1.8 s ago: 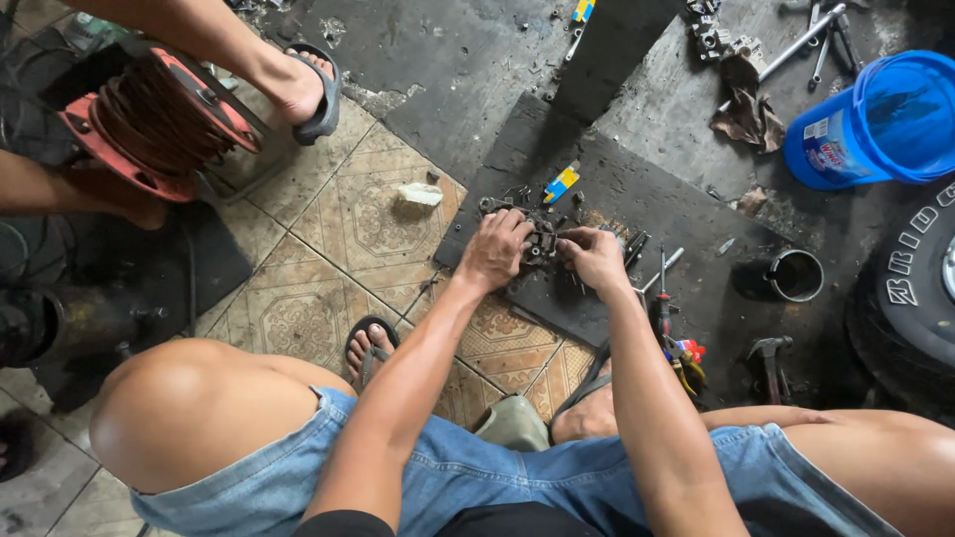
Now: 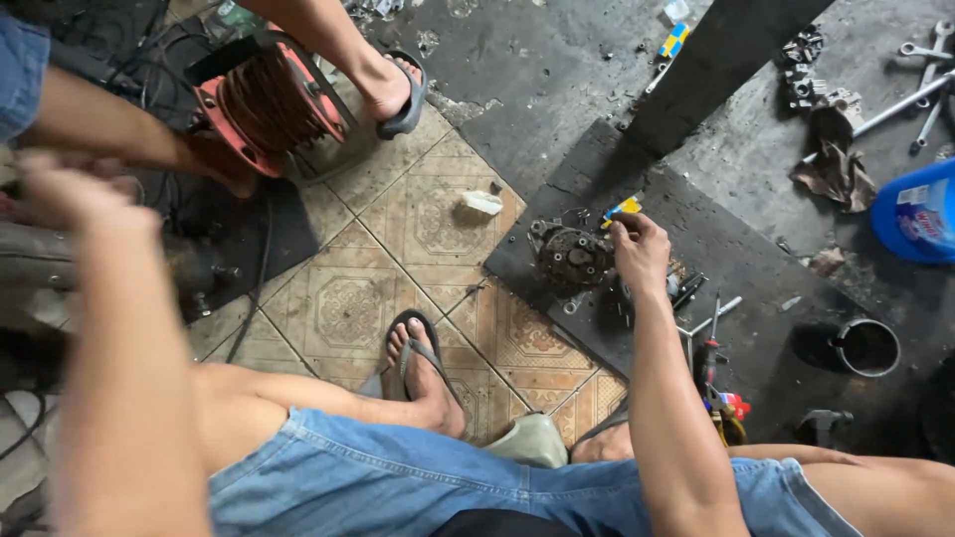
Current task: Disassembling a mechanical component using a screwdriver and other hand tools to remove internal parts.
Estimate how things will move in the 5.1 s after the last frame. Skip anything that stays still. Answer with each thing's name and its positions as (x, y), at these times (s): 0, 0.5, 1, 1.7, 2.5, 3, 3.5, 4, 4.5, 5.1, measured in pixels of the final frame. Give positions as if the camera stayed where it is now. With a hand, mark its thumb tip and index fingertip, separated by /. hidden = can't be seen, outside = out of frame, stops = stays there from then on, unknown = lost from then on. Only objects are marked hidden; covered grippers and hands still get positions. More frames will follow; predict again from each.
yellow-handled screwdriver: hidden hidden hidden (663, 269) (647, 290) (643, 285) (641, 293) (638, 296) (638, 289) (644, 282)
right hand: (617, 228)/(616, 221) (620, 236)/(618, 225) (642, 225)/(641, 212) (657, 292)/(665, 285) (656, 308)/(660, 291) (655, 300)/(657, 288) (650, 312)/(655, 294) (648, 312)/(655, 296) (649, 309)/(655, 291) (656, 300)/(658, 286)

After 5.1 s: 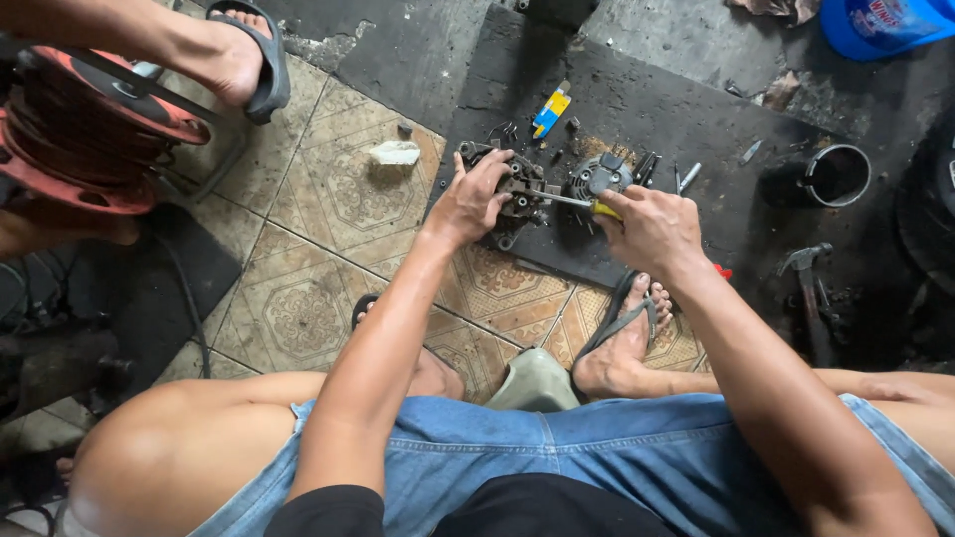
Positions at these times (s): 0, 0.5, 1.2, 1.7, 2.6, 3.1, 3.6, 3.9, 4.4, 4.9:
yellow-handled screwdriver: (583, 203) (583, 198) (583, 204) (580, 204) (571, 177) (542, 173) (546, 176) (544, 177) (543, 178) (549, 172)
left hand: (510, 197)/(509, 173) (511, 198)/(512, 176) (512, 198)/(512, 177) (508, 197)/(506, 177) (507, 201)/(503, 173) (507, 200)/(498, 183) (519, 198)/(508, 183) (521, 198)/(507, 187) (517, 196)/(513, 180) (446, 116)/(453, 133)
right hand: (601, 219)/(600, 202) (606, 212)/(599, 195) (603, 213)/(604, 199) (598, 212)/(600, 199) (559, 210)/(576, 177) (522, 205)/(536, 177) (529, 210)/(542, 187) (527, 211)/(540, 190) (527, 210)/(540, 189) (533, 206)/(550, 177)

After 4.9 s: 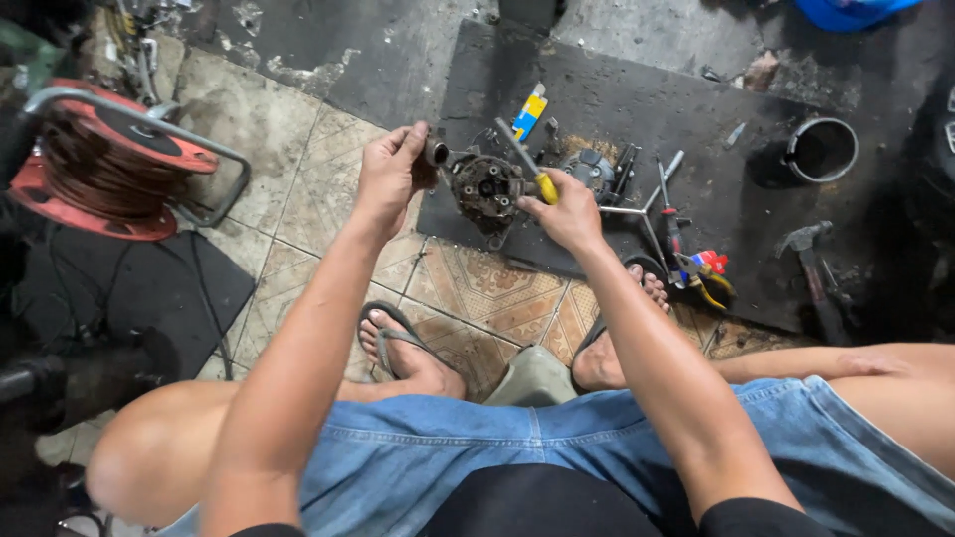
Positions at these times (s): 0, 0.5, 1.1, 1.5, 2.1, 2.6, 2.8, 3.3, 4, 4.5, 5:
alternator body: (486, 189) (470, 202) (470, 202) (470, 202) (470, 202) (470, 202) (463, 190) (468, 149) (457, 153) (449, 157) (459, 170)
yellow-handled screwdriver: (534, 169) (559, 127) (455, 250) (442, 263) (433, 278) (607, 195) (605, 203) (536, 160) (520, 149) (498, 164) (507, 177)
small metal sleeve piece: (431, 157) (461, 235) (493, 300) (493, 309) (502, 319) hidden hidden hidden hidden hidden hidden
left hand: (421, 126)/(429, 142) (435, 195)/(458, 213) (479, 272)/(503, 282) (479, 279)/(502, 292) (500, 279)/(513, 296) (478, 250)/(427, 218) (500, 237)/(419, 183) (486, 192)/(442, 125) (472, 201)/(434, 131) (464, 208)/(428, 133) (467, 221)/(431, 146)
right hand: (521, 203)/(537, 174) (575, 168)/(590, 169) (509, 304)/(501, 259) (507, 309)/(500, 261) (505, 334)/(497, 281) (608, 233)/(622, 220) (601, 235)/(617, 218) (529, 188)/(535, 166) (520, 177)/(519, 164) (495, 189)/(498, 175) (505, 207)/(507, 189)

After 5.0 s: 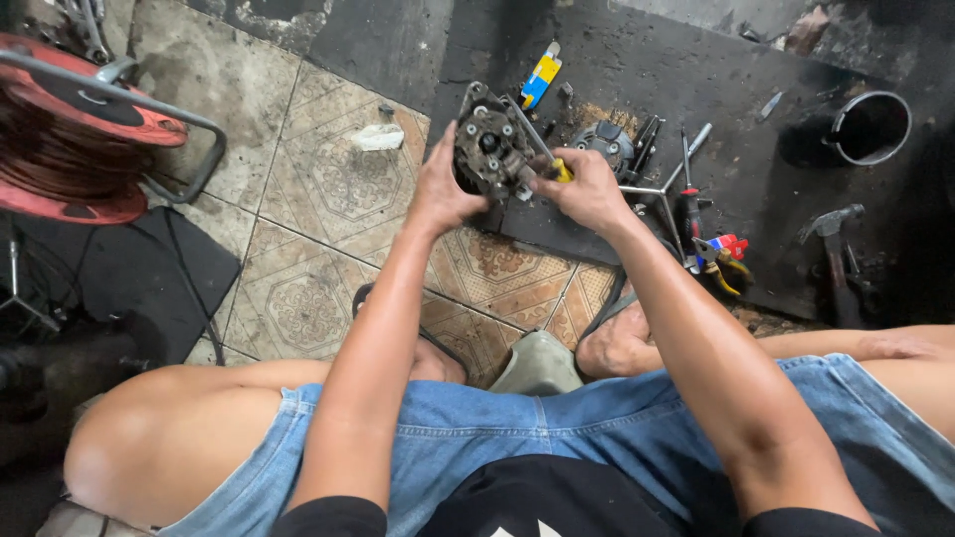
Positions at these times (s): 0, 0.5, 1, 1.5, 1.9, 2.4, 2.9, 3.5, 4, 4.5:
alternator body: (492, 146) (503, 162) (501, 160) stops
yellow-handled screwdriver: (549, 155) (688, 110) (706, 125) (725, 141) stops
round grey alternator end cover: (604, 146) (604, 146) (604, 146) (604, 146) (601, 129) (575, 137) stops
left hand: (492, 201)/(457, 120) (504, 211)/(460, 143) (509, 211)/(460, 150) (510, 214)/(464, 148) stops
right hand: (534, 187)/(536, 169) (683, 149)/(698, 119) (686, 171)/(686, 162) (607, 199)/(608, 199) (606, 180)/(611, 175) (536, 174)/(530, 160) (517, 190)/(516, 179) (510, 190)/(533, 182) (514, 196)/(524, 177) (517, 194)/(519, 180)

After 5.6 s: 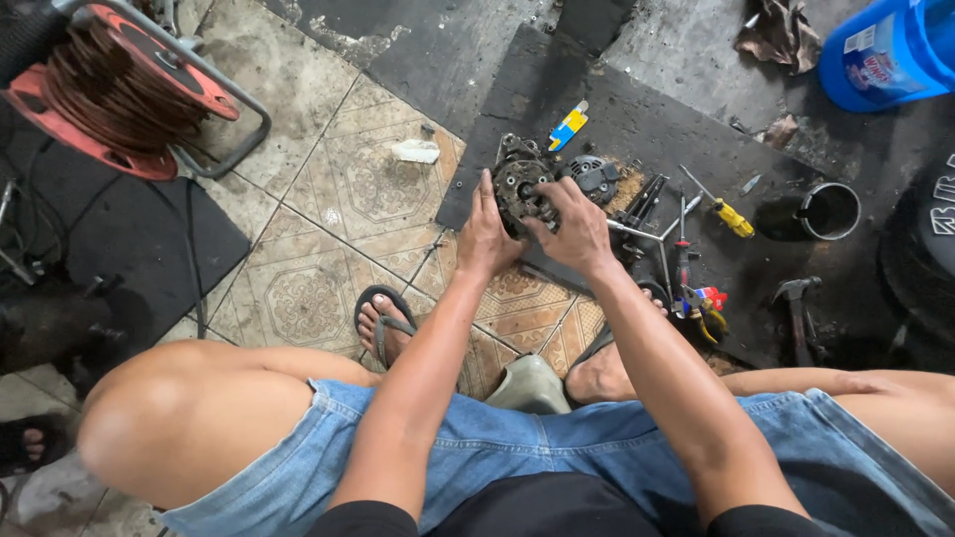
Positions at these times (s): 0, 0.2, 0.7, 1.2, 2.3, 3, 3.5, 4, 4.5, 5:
right hand: (527, 222)/(539, 206) (530, 222)/(546, 215) (528, 222)/(549, 208) (611, 207)/(610, 202) (558, 188)/(560, 173) (556, 190)/(551, 179) (543, 178)/(568, 187) (551, 184)/(566, 179) (550, 182)/(567, 189) (550, 187)/(569, 186)

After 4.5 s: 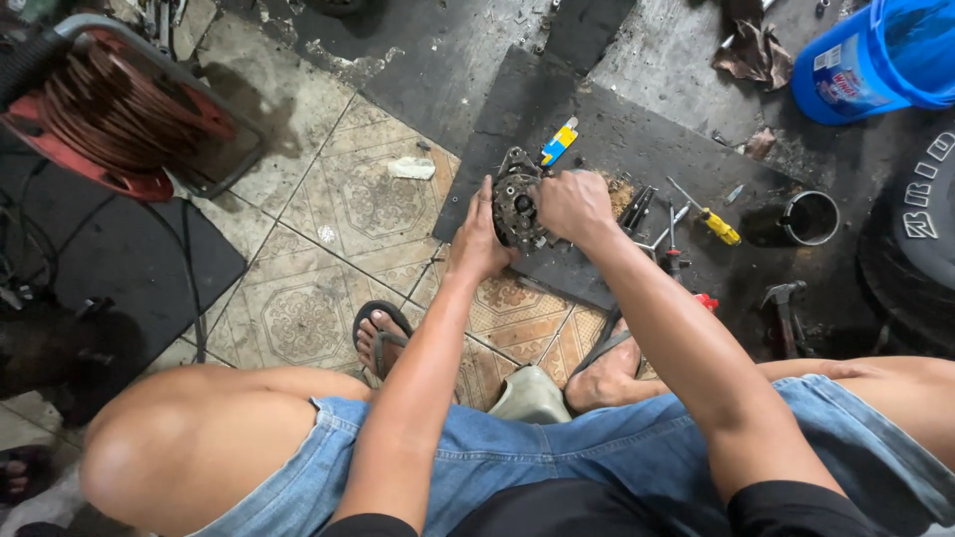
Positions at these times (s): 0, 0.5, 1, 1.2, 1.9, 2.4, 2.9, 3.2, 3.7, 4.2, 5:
right hand: (539, 194)/(556, 201) (540, 200)/(557, 199) (537, 197)/(556, 199) (537, 200)/(554, 195) (594, 251)/(592, 239) (563, 191)/(565, 178) (517, 193)/(523, 184) (513, 189)/(519, 186) (512, 191)/(526, 198) (503, 190)/(525, 195) (580, 165)/(596, 170)

